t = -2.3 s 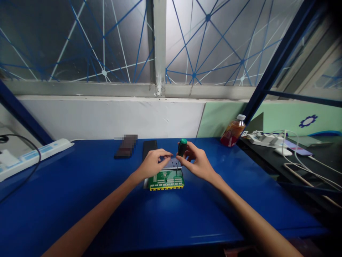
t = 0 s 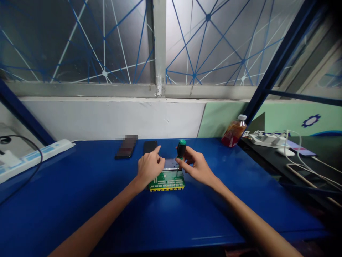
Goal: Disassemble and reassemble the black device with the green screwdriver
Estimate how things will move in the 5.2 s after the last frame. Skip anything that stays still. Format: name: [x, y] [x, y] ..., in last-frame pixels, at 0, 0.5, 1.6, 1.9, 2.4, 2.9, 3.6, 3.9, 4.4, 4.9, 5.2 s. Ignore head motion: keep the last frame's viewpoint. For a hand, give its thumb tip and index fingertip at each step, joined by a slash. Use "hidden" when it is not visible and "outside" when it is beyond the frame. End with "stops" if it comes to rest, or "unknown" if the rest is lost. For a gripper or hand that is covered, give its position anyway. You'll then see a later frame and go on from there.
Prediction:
left hand: [161, 159]/[162, 148] [173, 168]/[174, 168] [178, 167]/[174, 173] [178, 168]/[178, 173] [179, 167]/[174, 173] [178, 167]/[177, 172] stops

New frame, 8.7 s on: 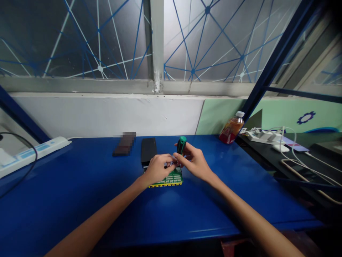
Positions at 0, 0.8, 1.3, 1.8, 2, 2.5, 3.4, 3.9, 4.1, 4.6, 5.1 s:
green and black screwdriver: [181, 147] [181, 147] [181, 147] [182, 147] [181, 147] [181, 147] [181, 147] [183, 146] [184, 145] [183, 145] [191, 142]
right hand: [175, 155]/[175, 147] [175, 155]/[175, 147] [175, 155]/[174, 147] [175, 155]/[175, 147] [175, 155]/[174, 147] [175, 155]/[174, 147] [175, 155]/[175, 148] [177, 153]/[177, 147] [178, 152]/[177, 147] [177, 153]/[177, 147] [183, 147]/[184, 143]

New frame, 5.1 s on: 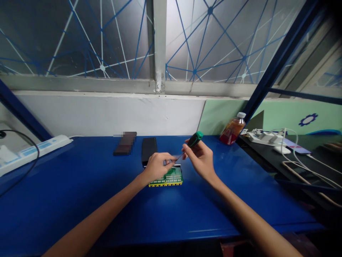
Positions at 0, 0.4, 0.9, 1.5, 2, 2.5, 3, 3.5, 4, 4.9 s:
green and black screwdriver: [192, 142] [195, 141] [194, 141] [173, 147] [171, 150] [171, 152] stops
left hand: [173, 162]/[177, 162] [172, 153]/[176, 153] [169, 154]/[175, 152] [164, 189]/[168, 168] [165, 185]/[168, 169] [165, 185]/[168, 168] [167, 179]/[168, 167] [169, 175]/[171, 174] stops
right hand: [184, 147]/[185, 143] [187, 144]/[189, 142] [187, 144]/[188, 143] [165, 155]/[170, 157] [165, 159]/[170, 161] [165, 161]/[169, 162] [163, 163]/[168, 165] [163, 164]/[169, 165] [162, 165]/[167, 162] [163, 165]/[165, 161]

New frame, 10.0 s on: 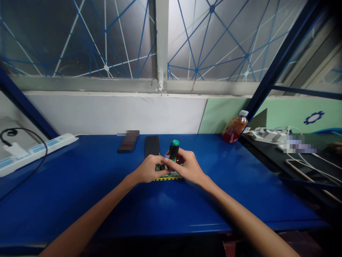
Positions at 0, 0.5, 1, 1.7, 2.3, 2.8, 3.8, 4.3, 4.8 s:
green and black screwdriver: [174, 150] [174, 149] [174, 149] [174, 150] [174, 150] [178, 148] [186, 142] [198, 134] [192, 137]
left hand: [171, 171]/[171, 170] [171, 171]/[172, 171] [171, 171]/[172, 170] [170, 170]/[172, 172] [171, 170]/[172, 170] [169, 170]/[172, 169] [169, 162]/[172, 161] [175, 149]/[179, 149] [171, 150]/[174, 149]
right hand: [165, 160]/[167, 157] [165, 160]/[167, 157] [166, 160]/[167, 157] [167, 158]/[167, 158] [167, 158]/[168, 157] [169, 155]/[170, 154] [179, 145]/[179, 145] [191, 135]/[192, 137] [185, 138]/[186, 142]

